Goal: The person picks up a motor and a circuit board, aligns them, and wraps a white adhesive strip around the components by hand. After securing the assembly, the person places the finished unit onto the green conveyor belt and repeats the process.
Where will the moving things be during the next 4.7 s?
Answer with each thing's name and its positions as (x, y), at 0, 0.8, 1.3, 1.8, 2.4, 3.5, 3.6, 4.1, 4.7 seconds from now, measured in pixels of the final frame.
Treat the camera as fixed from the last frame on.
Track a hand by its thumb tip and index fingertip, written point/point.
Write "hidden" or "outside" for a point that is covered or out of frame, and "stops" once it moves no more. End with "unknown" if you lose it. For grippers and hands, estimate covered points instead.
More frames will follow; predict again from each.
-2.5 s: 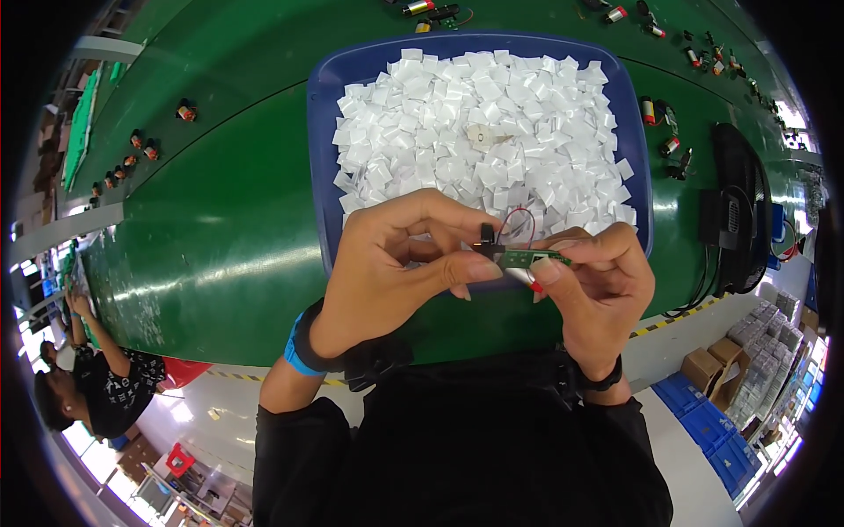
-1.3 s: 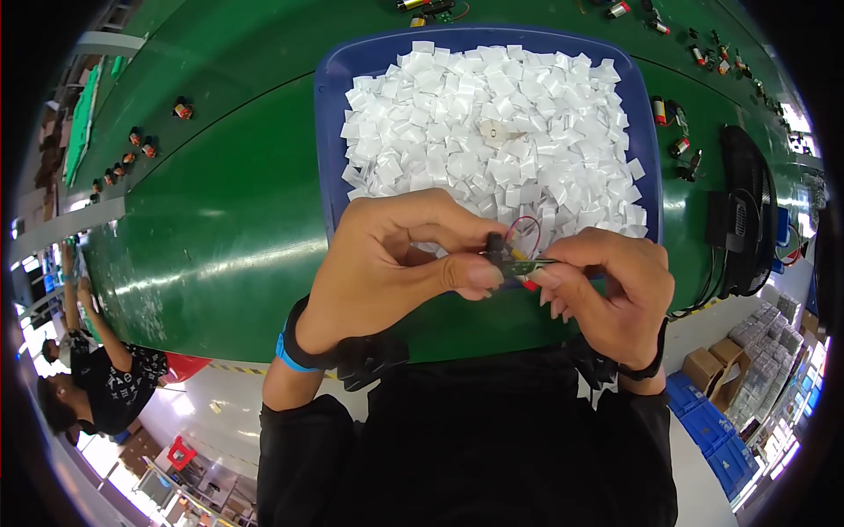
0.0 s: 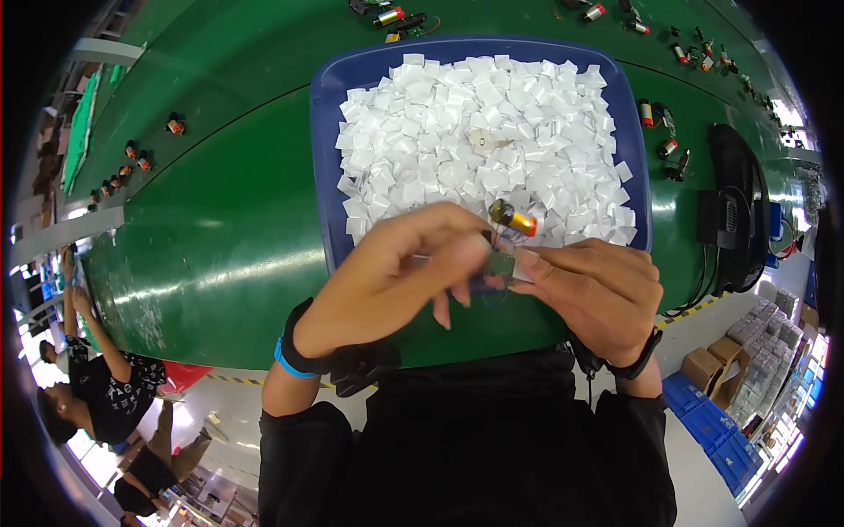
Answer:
motor and circuit board assembly: (506, 241) (497, 225) (487, 245) (481, 254) (489, 223) (492, 237) (496, 239) (500, 244) (493, 263)
left hand: (488, 261)/(486, 248) (487, 247)/(479, 222) (465, 242)/(473, 233) (469, 245)/(489, 223) (490, 256)/(497, 198) (473, 258)/(486, 207) (474, 257)/(494, 210) (480, 267)/(489, 214) (498, 279)/(500, 237)
right hand: (524, 283)/(527, 252) (552, 206)/(562, 164) (517, 257)/(525, 236) (517, 271)/(520, 261) (522, 243)/(537, 224) (515, 251)/(510, 244) (515, 255)/(509, 250) (521, 258)/(509, 245) (527, 257)/(545, 240)

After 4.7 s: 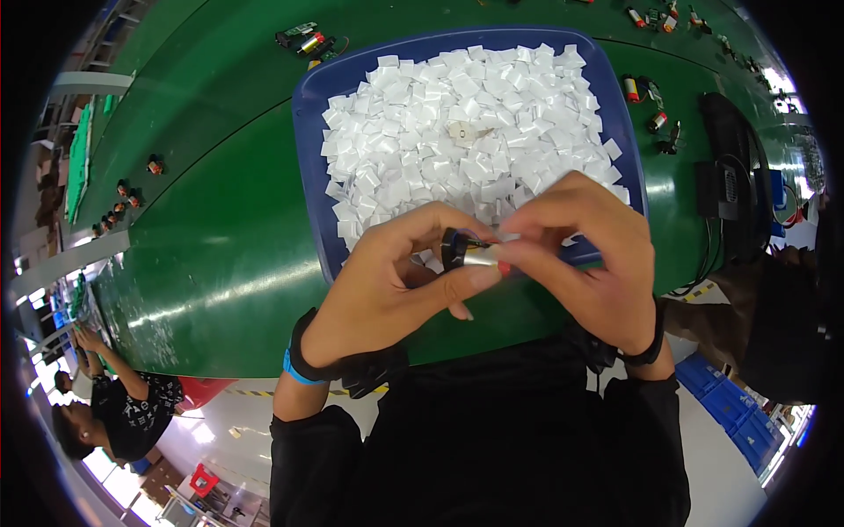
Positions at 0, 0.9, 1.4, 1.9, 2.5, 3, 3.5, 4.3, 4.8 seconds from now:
motor and circuit board assembly: (475, 252) (240, 92) (237, 89) (228, 81) stops
motor and circuit board assembly: (303, 40) (303, 40) (341, 69) (472, 211) (486, 215) (475, 234) (499, 245) (486, 229) (486, 219)
left hand: (486, 269)/(485, 227) (245, 51)/(228, 62) (317, 78)/(301, 50) (458, 248)/(457, 217) (470, 235)/(466, 214) (444, 226)/(445, 210) (477, 272)/(469, 215) (478, 252)/(489, 207) (478, 242)/(485, 189)
right hand: (512, 244)/(528, 224) (518, 269)/(520, 250) (514, 247)/(517, 214) (517, 238)/(518, 206) (502, 248)/(510, 225) (527, 202)/(526, 152) (524, 263)/(512, 233) (523, 242)/(527, 232) (511, 239)/(532, 224)

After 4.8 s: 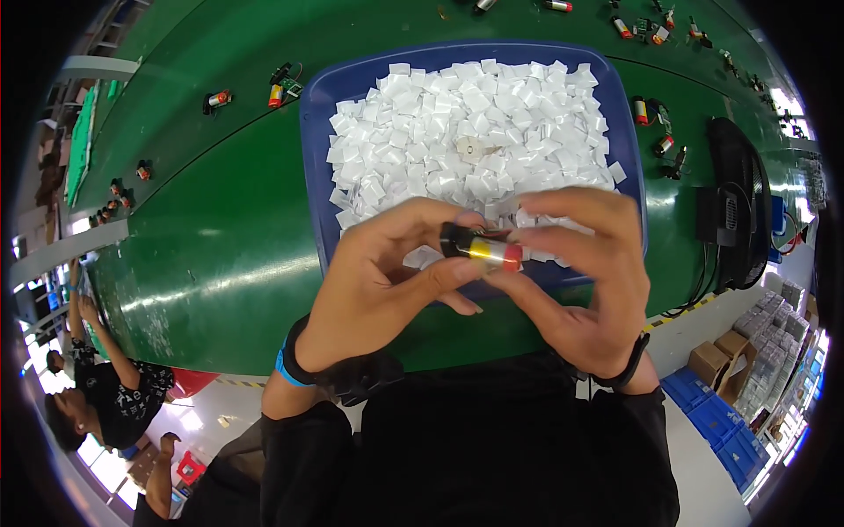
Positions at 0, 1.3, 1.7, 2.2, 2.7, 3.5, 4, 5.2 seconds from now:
motor and circuit board assembly: (480, 248) (465, 232) (471, 228) (500, 225) (498, 229) (267, 99) stops
motor and circuit board assembly: (281, 87) (281, 87) (281, 87) (281, 87) (281, 87) (264, 106) (500, 223) (483, 253)
left hand: (471, 268)/(482, 214) (465, 256)/(458, 206) (463, 253)/(458, 209) (469, 251)/(478, 226) (462, 231)/(481, 230) (258, 97)/(252, 77) (490, 278)/(489, 245) (460, 241)/(457, 224)
right hand: (504, 267)/(526, 258) (511, 288)/(521, 242) (488, 312)/(501, 223) (510, 264)/(521, 245) (507, 260)/(510, 251) (510, 274)/(514, 255) (542, 258)/(538, 240) (536, 259)/(538, 231)

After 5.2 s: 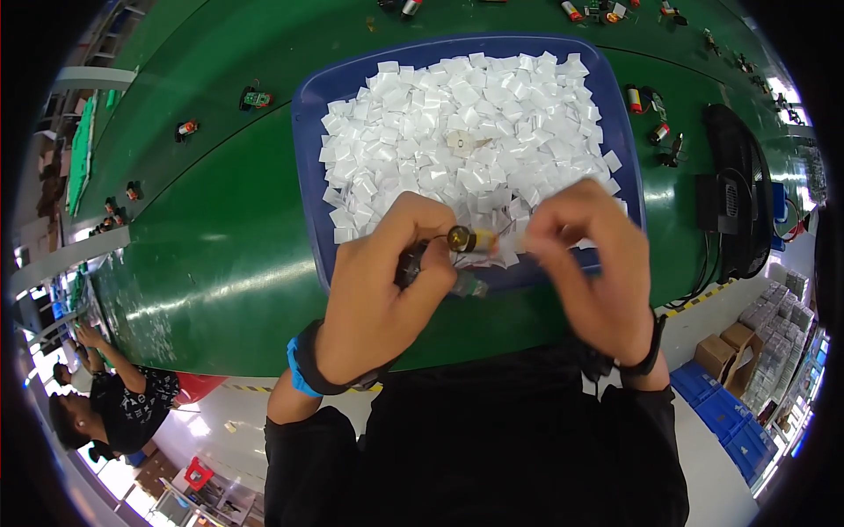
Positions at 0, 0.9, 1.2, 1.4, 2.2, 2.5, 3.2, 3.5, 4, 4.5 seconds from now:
motor and circuit board assembly: (458, 257) (485, 280) (463, 269) (464, 265) (473, 254) (466, 236) (498, 251) (506, 247) (470, 218) (459, 208)
left hand: (443, 243)/(438, 226) (454, 311)/(464, 250) (457, 297)/(471, 243) (459, 274)/(477, 239) (464, 283)/(479, 237) (454, 268)/(462, 216) (445, 269)/(474, 234) (456, 264)/(484, 235) (455, 254)/(451, 208) (448, 240)/(440, 209)
right hand: (524, 260)/(523, 230) (499, 318)/(489, 279) (495, 309)/(496, 289) (500, 302)/(497, 291) (502, 274)/(508, 261) (495, 259)/(522, 229) (502, 264)/(494, 270) (493, 272)/(489, 276) (508, 275)/(512, 228) (491, 277)/(485, 209)

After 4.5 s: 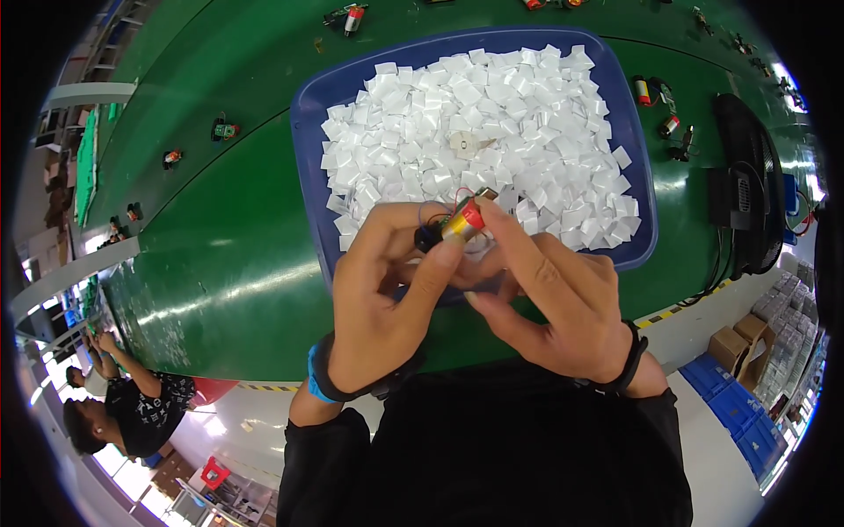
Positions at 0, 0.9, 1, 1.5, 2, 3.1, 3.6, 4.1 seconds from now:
motor and circuit board assembly: (456, 223) (495, 265) (498, 266) (501, 290) (491, 286) (252, 78) (248, 79) (239, 81)
motor and circuit board assembly: (350, 20) (350, 20) (350, 20) (350, 20) (350, 20) (350, 20) (347, 38) (472, 244)
left hand: (451, 250)/(442, 217) (467, 267)/(476, 273) (469, 266)/(480, 275) (475, 283)/(495, 276) (498, 299)/(502, 274) (261, 59)/(238, 62) (342, 39)/(331, 22) (453, 258)/(430, 231)
right hand: (496, 285)/(488, 218) (498, 288)/(500, 289) (497, 295)/(495, 294) (507, 317)/(513, 264) (506, 311)/(515, 264) (506, 322)/(508, 267) (511, 279)/(514, 234) (530, 264)/(520, 250)

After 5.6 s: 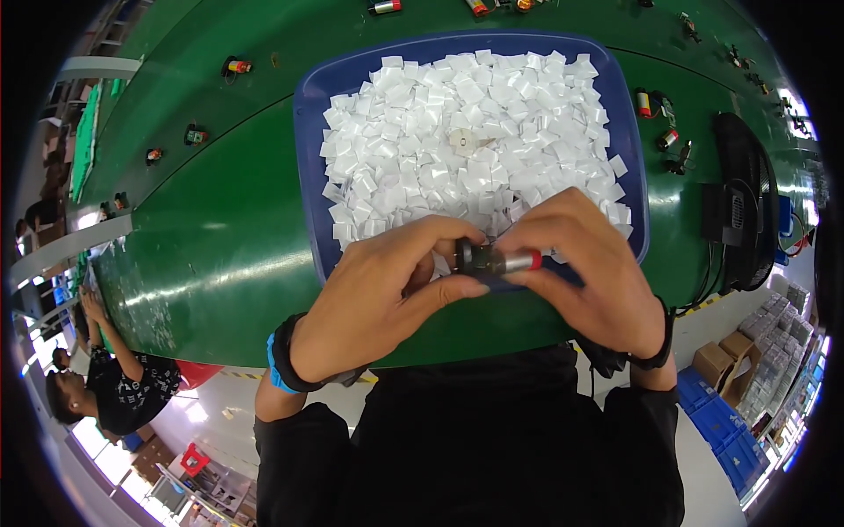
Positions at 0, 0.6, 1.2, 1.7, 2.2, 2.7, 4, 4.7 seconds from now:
motor and circuit board assembly: (496, 260) (502, 285) (498, 260) (497, 262) (479, 247) (489, 268) (482, 272) (480, 271)
left hand: (468, 286)/(472, 239) (475, 291)/(497, 252) (484, 291)/(502, 254) (481, 282)/(489, 238) (470, 269)/(468, 218) (476, 288)/(484, 237) (476, 296)/(485, 263) (494, 292)/(490, 268)
right hand: (523, 277)/(519, 238) (512, 320)/(521, 292) (524, 278)/(539, 264) (503, 273)/(520, 257) (496, 287)/(507, 251) (507, 292)/(514, 262) (506, 289)/(520, 263) (508, 290)/(501, 269)

